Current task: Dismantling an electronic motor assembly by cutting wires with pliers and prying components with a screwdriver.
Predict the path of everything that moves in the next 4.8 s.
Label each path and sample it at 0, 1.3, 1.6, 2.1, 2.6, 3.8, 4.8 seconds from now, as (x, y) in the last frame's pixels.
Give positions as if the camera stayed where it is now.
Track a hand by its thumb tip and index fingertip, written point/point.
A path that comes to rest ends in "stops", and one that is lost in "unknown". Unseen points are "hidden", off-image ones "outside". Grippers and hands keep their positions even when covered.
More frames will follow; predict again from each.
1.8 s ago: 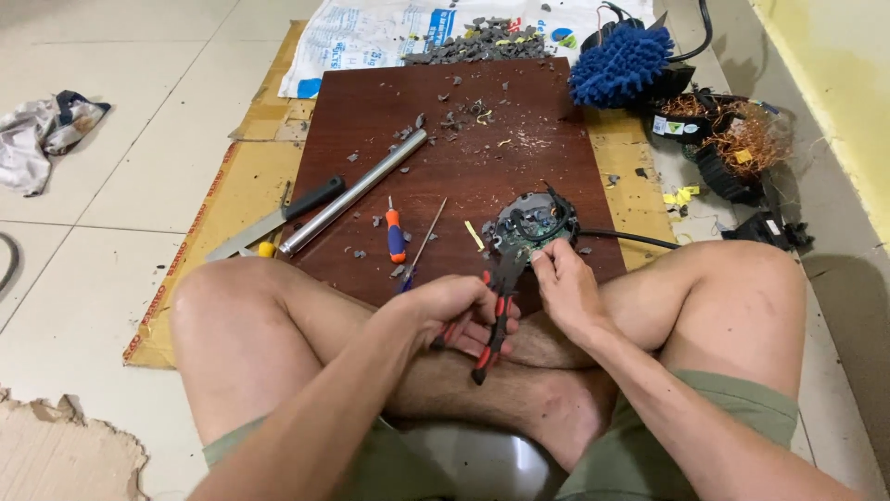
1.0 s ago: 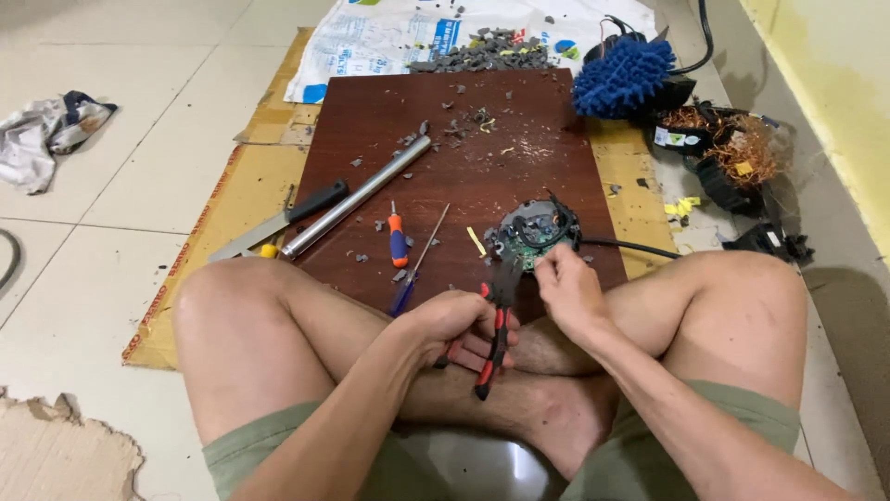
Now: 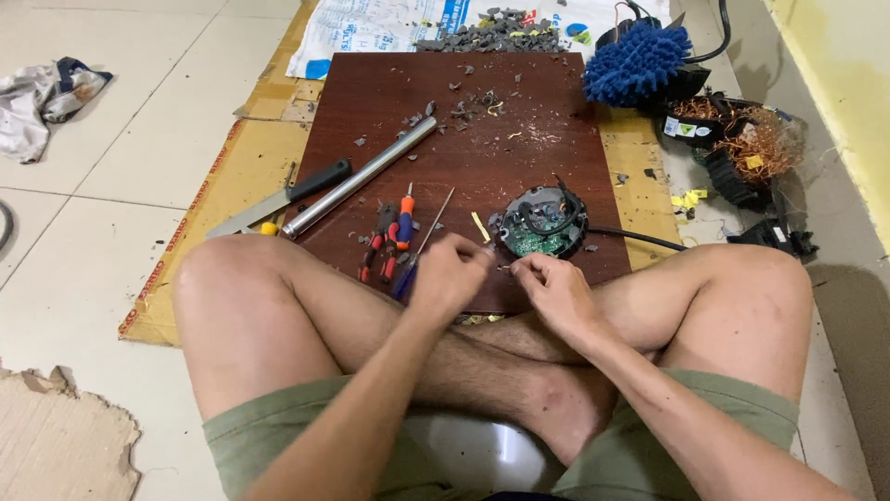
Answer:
left hand: (487, 258)/(480, 259) (482, 267)/(489, 270) (490, 270)/(486, 277) (479, 264)/(481, 266) (440, 226)/(493, 266) (465, 243)/(481, 262) (417, 250)/(407, 252)
right hand: (518, 272)/(511, 274) (521, 272)/(515, 279) (520, 270)/(515, 278) (523, 268)/(517, 277) (476, 286)/(475, 274) (737, 193)/(763, 165) (566, 213)/(574, 221)

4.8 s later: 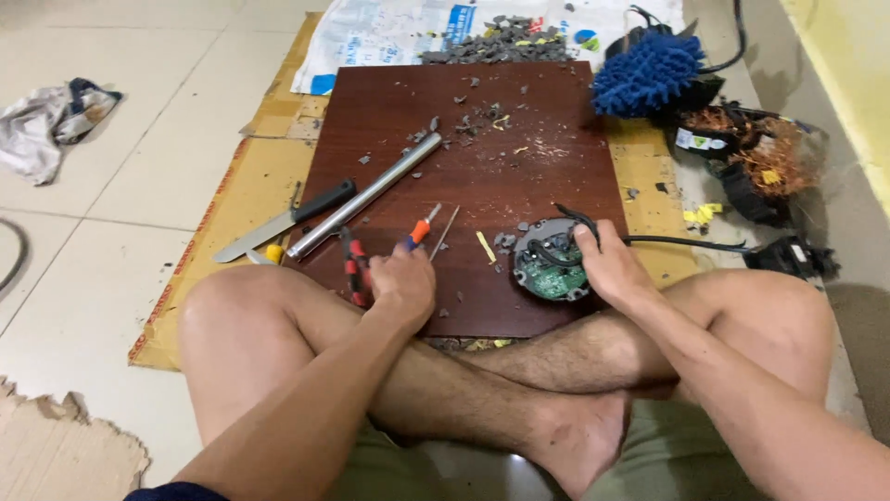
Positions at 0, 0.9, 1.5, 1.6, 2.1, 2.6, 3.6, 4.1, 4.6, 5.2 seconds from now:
long screwdriver with blue handle: (435, 250) (476, 328) (493, 320) (492, 321) (500, 330) (510, 328) hidden hidden hidden hidden
short orange and blue screwdriver: (419, 232) (381, 223) stops
round motor assembly with green circuit board and cable: (555, 260) (544, 302) (546, 292) (552, 292) (547, 294) (549, 289) (544, 287) (550, 284) (549, 281) (542, 282)
left hand: (422, 266)/(412, 268) (455, 332)/(471, 335) (470, 336)/(484, 330) (473, 339)/(485, 330) (485, 337)/(497, 341) (500, 348)/(503, 332) (498, 360)/(497, 356) (524, 365)/(525, 359) (516, 344)/(515, 340) (528, 356)/(531, 332)
right hand: (575, 229)/(583, 236) (556, 255)/(567, 260) (563, 247)/(569, 256) (563, 248)/(568, 256) (562, 251)/(569, 256) (566, 250)/(576, 255) (570, 246)/(579, 252) (576, 251)/(586, 253) (581, 245)/(590, 249) (573, 248)/(583, 251)

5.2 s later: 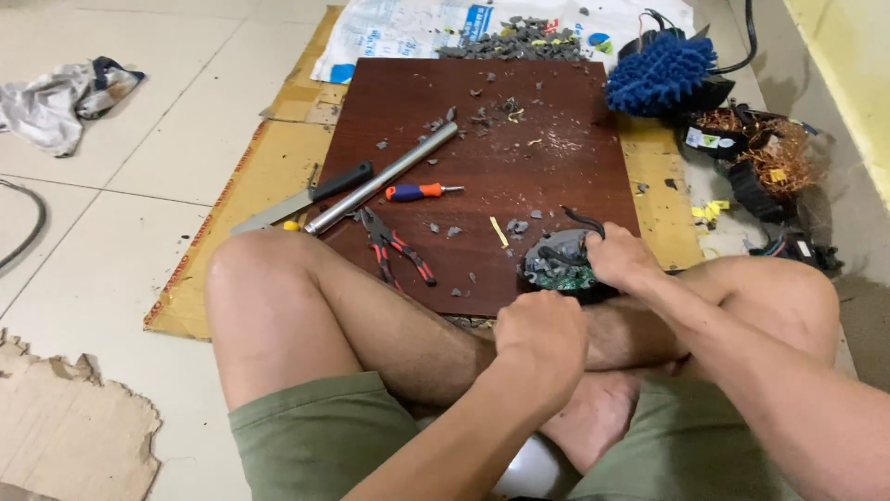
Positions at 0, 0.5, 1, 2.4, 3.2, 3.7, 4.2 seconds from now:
left hand: (553, 333)/(555, 312) (529, 333)/(534, 336) (551, 342)/(542, 320) (492, 326)/(523, 300) (513, 326)/(532, 305) (525, 346)/(527, 332) (487, 328)/(491, 316)
right hand: (595, 236)/(603, 242) (592, 236)/(602, 244) (591, 239)/(599, 245) (587, 241)/(596, 248) (584, 242)/(592, 250) (583, 243)/(590, 249) (574, 207)/(603, 229)

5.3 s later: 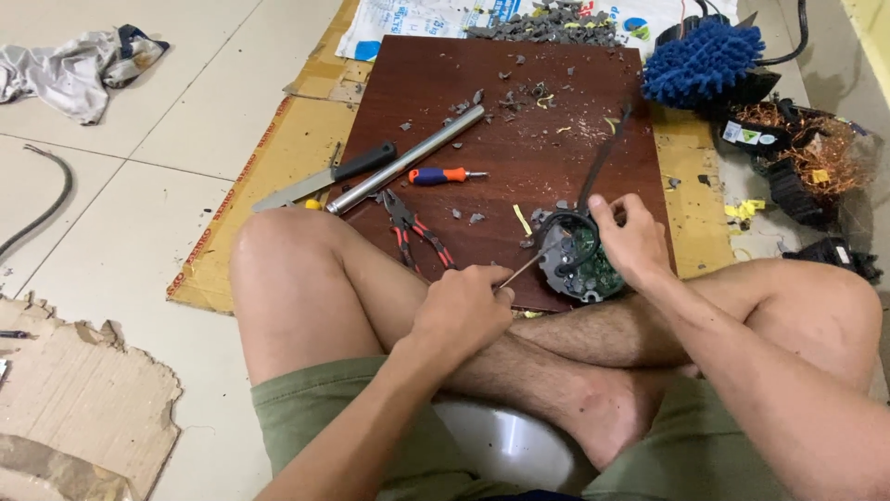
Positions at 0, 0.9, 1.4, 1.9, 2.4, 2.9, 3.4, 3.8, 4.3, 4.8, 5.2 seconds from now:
long screwdriver with blue handle: (515, 276) (525, 267) (530, 273) (535, 270) (540, 267) (530, 270) (520, 273) (512, 275) hidden hidden hidden
round motor assembly with green circuit board and cable: (581, 257) (585, 263) (581, 261) (578, 262) (594, 264) (572, 266) (567, 268) (560, 266) (561, 267) (561, 258) (572, 269)
left hand: (499, 294)/(512, 281) (512, 281)/(513, 281) (522, 313)/(526, 294) (518, 306)/(520, 300) (522, 309)/(530, 277) (519, 303)/(524, 283) (517, 308)/(525, 291) (495, 302)/(506, 288) (501, 305)/(505, 303) (521, 316)/(523, 294) (520, 301)/(523, 287)
right hand: (592, 199)/(603, 214) (563, 213)/(569, 227) (559, 213)/(569, 227) (564, 213)/(576, 230) (588, 215)/(593, 232) (566, 228)/(577, 199) (550, 224)/(556, 217) (583, 220)/(592, 234) (562, 226)/(569, 229) (569, 222)/(580, 220) (577, 233)/(576, 231)

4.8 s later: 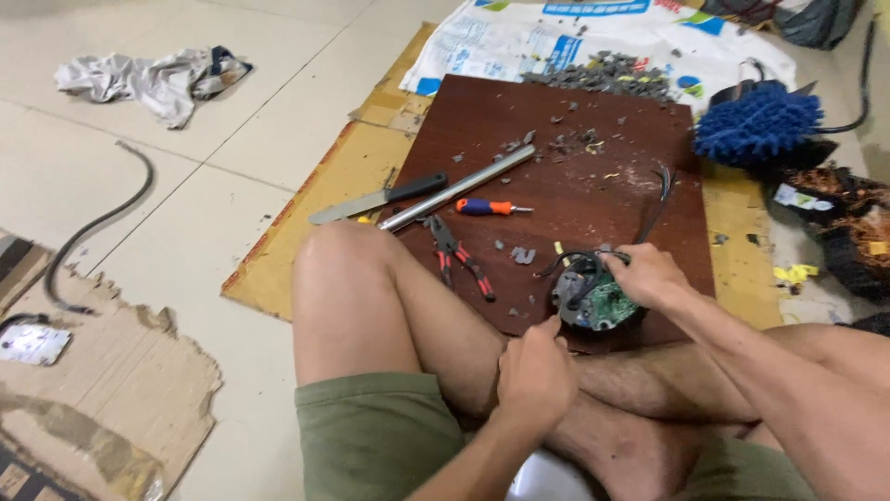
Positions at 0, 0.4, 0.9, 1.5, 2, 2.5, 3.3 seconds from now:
round motor assembly with green circuit board and cable: (597, 294) (608, 305) (608, 306) (612, 306) (608, 305) (617, 308) (639, 302)
left hand: (557, 346)/(559, 324) (557, 331)/(559, 318) (528, 331)/(540, 327) (511, 328)/(524, 324) (515, 325)/(523, 324) (500, 311)/(533, 305) (596, 339)/(600, 333)
right hand: (608, 259)/(618, 258) (617, 270)/(615, 268) (615, 263)/(617, 265) (597, 260)/(595, 259) (595, 259)/(594, 261) (595, 263)/(596, 264) (619, 253)/(625, 260)

